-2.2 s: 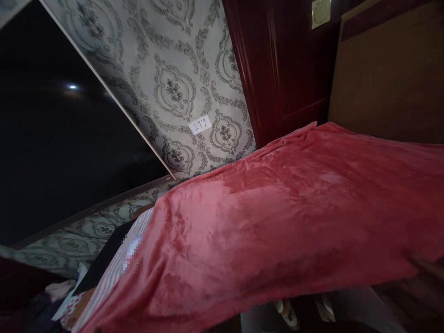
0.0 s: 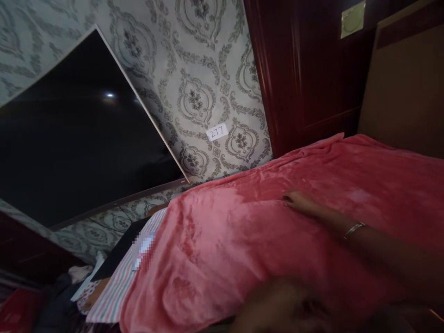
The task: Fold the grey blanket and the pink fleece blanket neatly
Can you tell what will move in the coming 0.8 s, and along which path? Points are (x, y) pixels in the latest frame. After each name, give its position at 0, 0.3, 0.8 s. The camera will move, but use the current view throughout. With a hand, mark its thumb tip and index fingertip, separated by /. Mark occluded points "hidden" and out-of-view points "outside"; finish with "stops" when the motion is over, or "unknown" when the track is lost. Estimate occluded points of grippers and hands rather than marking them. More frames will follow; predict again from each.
pink fleece blanket: (284, 236) (286, 230) (279, 224)
left hand: (323, 324)/(329, 311) (252, 224)/(256, 219) (256, 214)/(252, 205)

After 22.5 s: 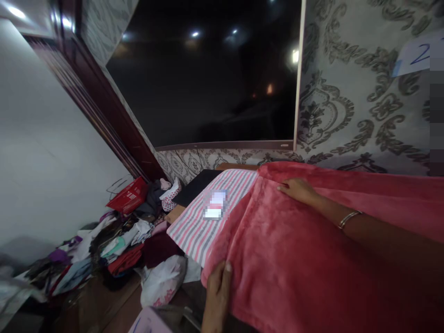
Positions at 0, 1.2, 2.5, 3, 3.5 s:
pink fleece blanket: (326, 250) (312, 254) (394, 273) (397, 274) hidden
left hand: (230, 260)/(233, 264) (234, 271)/(231, 285) (236, 251)/(232, 243) (245, 213)/(239, 212) unknown
right hand: (278, 187)/(280, 190) (268, 181)/(268, 184) outside/(380, 300) unknown

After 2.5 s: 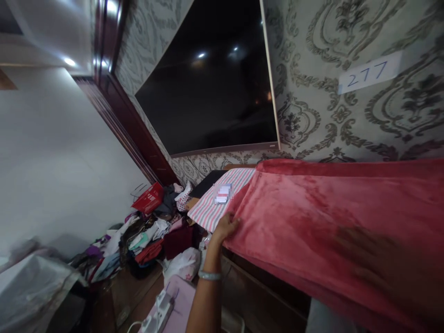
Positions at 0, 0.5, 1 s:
pink fleece blanket: (340, 222) (350, 228) hidden
left hand: (238, 220)/(236, 217) (245, 197)/(242, 198) unknown

